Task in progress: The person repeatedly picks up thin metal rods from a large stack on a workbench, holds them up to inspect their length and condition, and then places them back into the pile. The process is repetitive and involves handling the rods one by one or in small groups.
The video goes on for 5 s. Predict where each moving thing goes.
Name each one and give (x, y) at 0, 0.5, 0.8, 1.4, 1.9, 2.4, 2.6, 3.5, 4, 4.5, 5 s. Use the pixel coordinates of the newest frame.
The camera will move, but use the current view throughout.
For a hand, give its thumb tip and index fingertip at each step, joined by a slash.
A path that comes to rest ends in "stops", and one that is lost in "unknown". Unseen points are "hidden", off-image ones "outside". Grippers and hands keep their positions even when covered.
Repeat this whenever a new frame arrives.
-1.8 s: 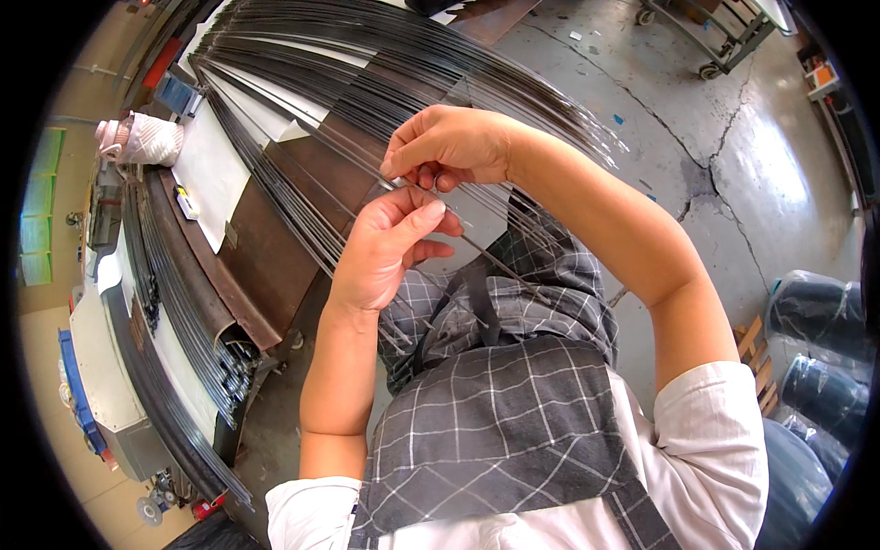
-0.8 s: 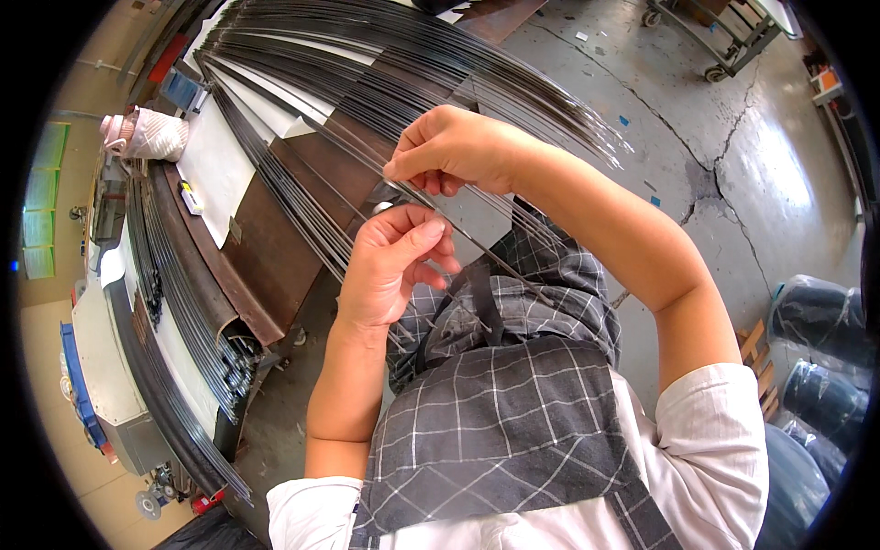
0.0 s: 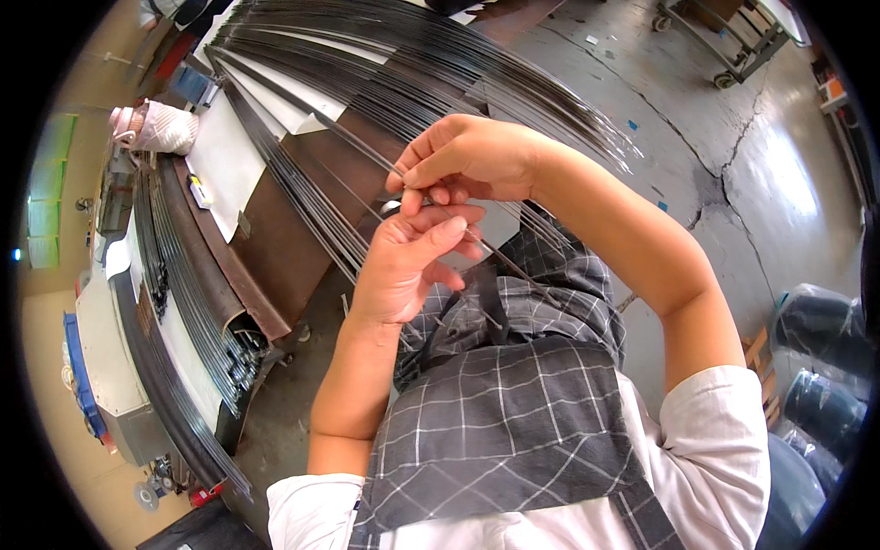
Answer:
thin dark metal rod: (360, 146) (365, 153) (400, 130) hidden hidden hidden hidden hidden hidden hidden hidden
piece of clear tape: hidden hidden hidden hidden hidden outside outside (332, 175) (397, 198) (398, 201) (404, 197)
left hand: (452, 217)/(469, 215) (479, 199)/(494, 204) (508, 190)/(522, 227) outside outside outside outside (307, 179)/(318, 169) (392, 214)/(403, 214) (421, 217)/(431, 221) (432, 213)/(443, 218)
right hand: (406, 178)/(399, 187) (416, 163)/(414, 178) (458, 158)/(487, 176) (449, 177)/(483, 152) outside outside outside (410, 162)/(414, 154) (412, 170)/(406, 166) (385, 183)/(401, 191) (393, 183)/(402, 187)

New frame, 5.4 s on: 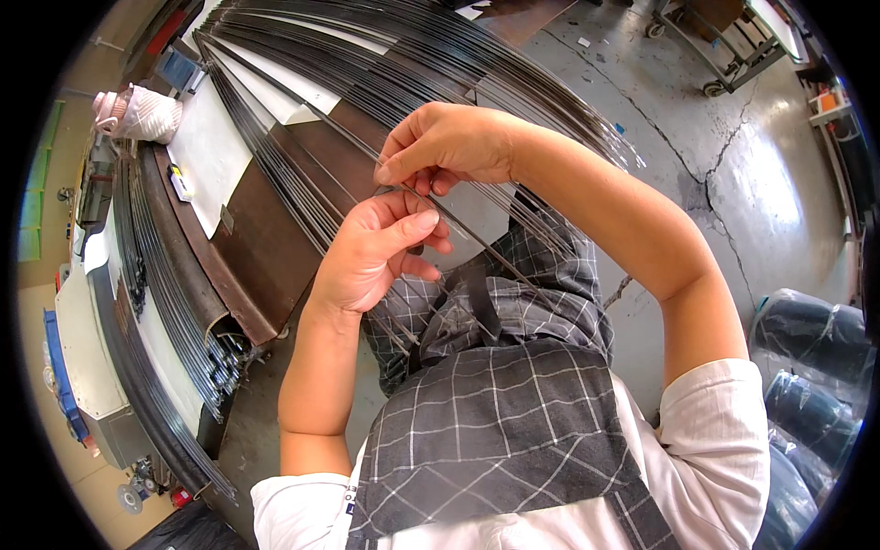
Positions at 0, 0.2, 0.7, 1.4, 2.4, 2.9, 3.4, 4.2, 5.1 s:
thin dark metal rod: (351, 139) (350, 141) (352, 140) (355, 139) (344, 135) (358, 117) hidden hidden hidden
piece of clear tape: hidden hidden hidden hidden hidden hidden hidden outside (334, 96)
left hand: (426, 212)/(433, 213) (432, 210)/(441, 210) (407, 206)/(434, 226) (415, 207)/(431, 222) (426, 199)/(448, 196) (484, 150)/(493, 173) (416, 13)/(420, 28) outside (307, 92)/(323, 87)
right hand: (380, 176)/(390, 181) (380, 177)/(394, 179) (381, 180)/(400, 178) (385, 174)/(404, 174) (388, 156)/(366, 157) (401, 124)/(418, 141) (443, 54)/(472, 47) outside (425, 93)/(433, 92)

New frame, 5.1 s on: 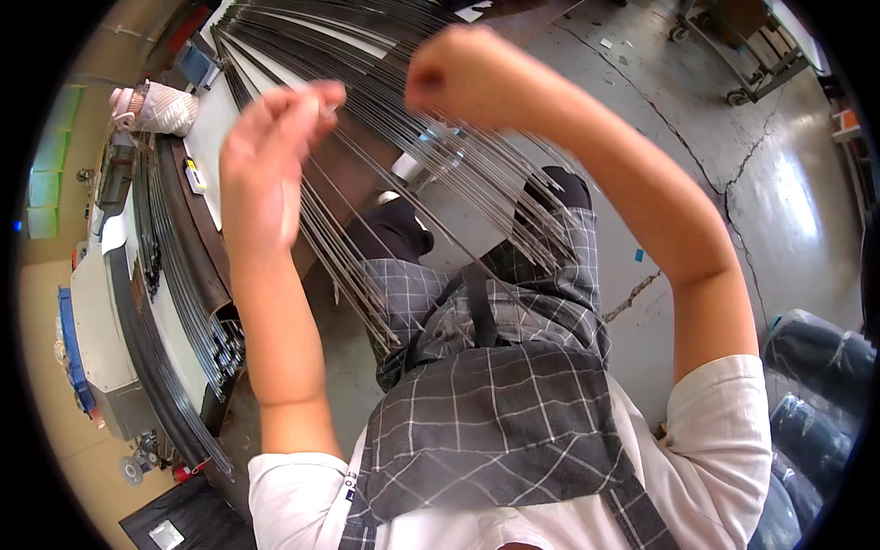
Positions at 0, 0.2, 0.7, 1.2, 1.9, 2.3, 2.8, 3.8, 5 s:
thin dark metal rod: (369, 161) (387, 171) (417, 191) (424, 204) (420, 212) (422, 222) (420, 232) (423, 228) (387, 240)
piece of clear tape: (333, 104) (382, 226) (501, 319) (505, 321) (524, 322) (522, 327) (512, 325) (488, 326) (480, 340)
left hand: (306, 102)/(323, 95) (355, 224)/(365, 223) (488, 311)/(492, 312) (488, 317)/(495, 317) (498, 304)/(507, 299) (496, 315)/(502, 312) (487, 314)/(493, 315) (469, 315)/(475, 312) (461, 334)/(469, 335)
right hand: (426, 98)/(436, 96) (470, 227)/(490, 224) (485, 247)/(513, 249) (487, 246)/(511, 253) (478, 252)/(492, 254) (481, 256)/(492, 257) (483, 275)/(486, 269) (492, 285)/(489, 280) (442, 277)/(460, 278)

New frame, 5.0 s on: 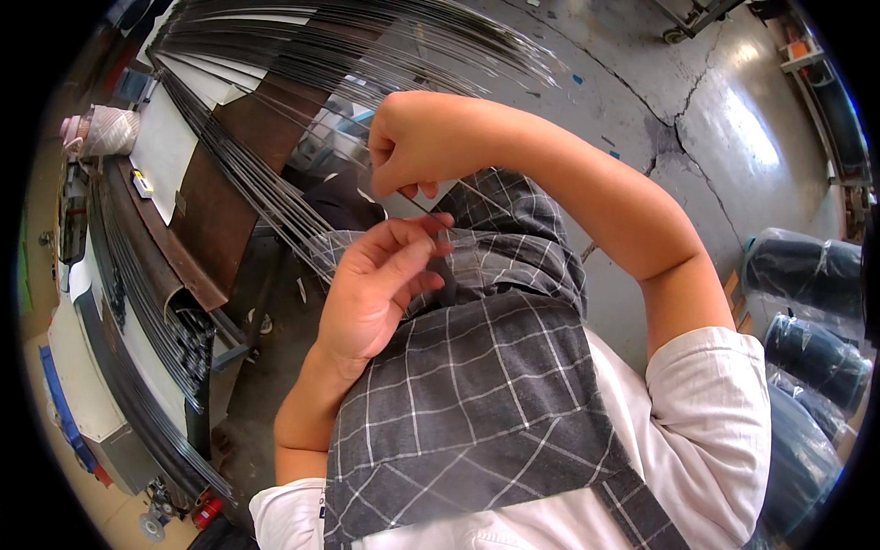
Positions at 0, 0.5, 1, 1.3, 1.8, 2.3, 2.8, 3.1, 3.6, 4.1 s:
piece of clear tape: (443, 242) (461, 243) (463, 239) (462, 239) (460, 240) (459, 239) (458, 237) (457, 237) (451, 249) hidden
left hand: (419, 237)/(430, 239) (444, 236)/(452, 239) (442, 233)/(451, 233) unknown
right hand: (390, 186)/(411, 186) (387, 183)/(403, 185) (387, 182)/(401, 186) (387, 182)/(401, 185) (384, 181)/(399, 186) (385, 182)/(396, 187) (381, 180)/(392, 185) (372, 180)/(386, 186) (361, 186)/(375, 196) (362, 194)/(381, 196)

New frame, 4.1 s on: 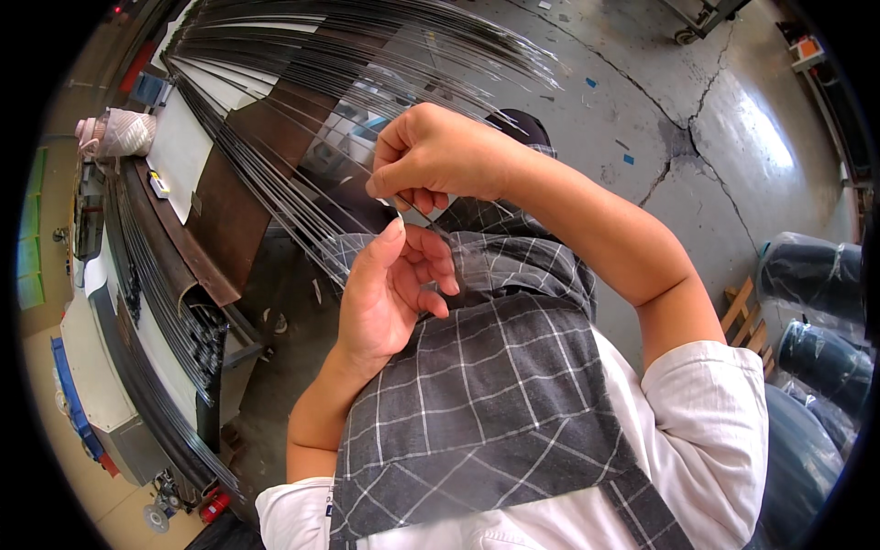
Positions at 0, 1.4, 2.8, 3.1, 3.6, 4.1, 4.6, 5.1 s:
thin dark metal rod: (325, 147) (322, 144) (294, 134) (299, 138) (305, 143) hidden hidden hidden
left hand: (387, 223)/(437, 248) (420, 244)/(433, 245) (441, 228)/(444, 236) (429, 228)/(434, 243) (423, 228)/(448, 256) (244, 134)/(273, 144) outside outside
right hand: (378, 191)/(396, 194) (363, 168)/(364, 190) (364, 172)/(351, 186) (365, 182)/(361, 195) (365, 198)/(382, 208) (429, 79)/(450, 98) outside outside

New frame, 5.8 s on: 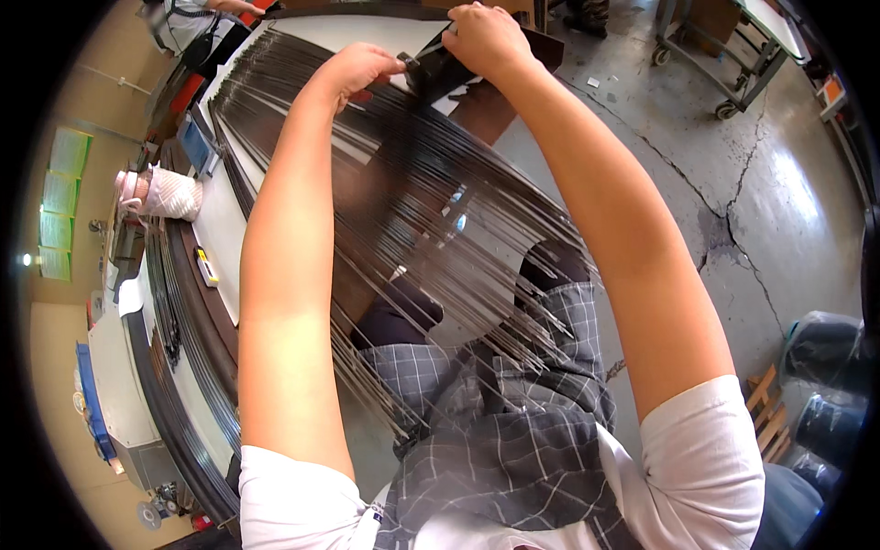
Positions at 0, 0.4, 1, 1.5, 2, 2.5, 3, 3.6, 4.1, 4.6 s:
piece of clear tape: (407, 62) (434, 156) (499, 403) (530, 399) (531, 395) (529, 389) (523, 394) (521, 399) (521, 401) hidden
left hand: (401, 69)/(396, 72) (336, 129)/(348, 117) (485, 403)/(490, 397) (518, 399)/(521, 398) (518, 392)/(521, 390) (520, 386)/(518, 380) (485, 388)/(506, 405) (504, 400)/(508, 402) (509, 404)/(512, 399) (505, 397)/(513, 398)
right hand: (451, 29)/(460, 20) (435, 81)/(442, 63) (491, 340)/(501, 331) (477, 349)/(485, 346) (476, 349)/(485, 346) (475, 350)/(483, 349) (468, 351)/(479, 347) (464, 345)/(475, 350) (463, 359)/(462, 358) (457, 351)/(443, 336)

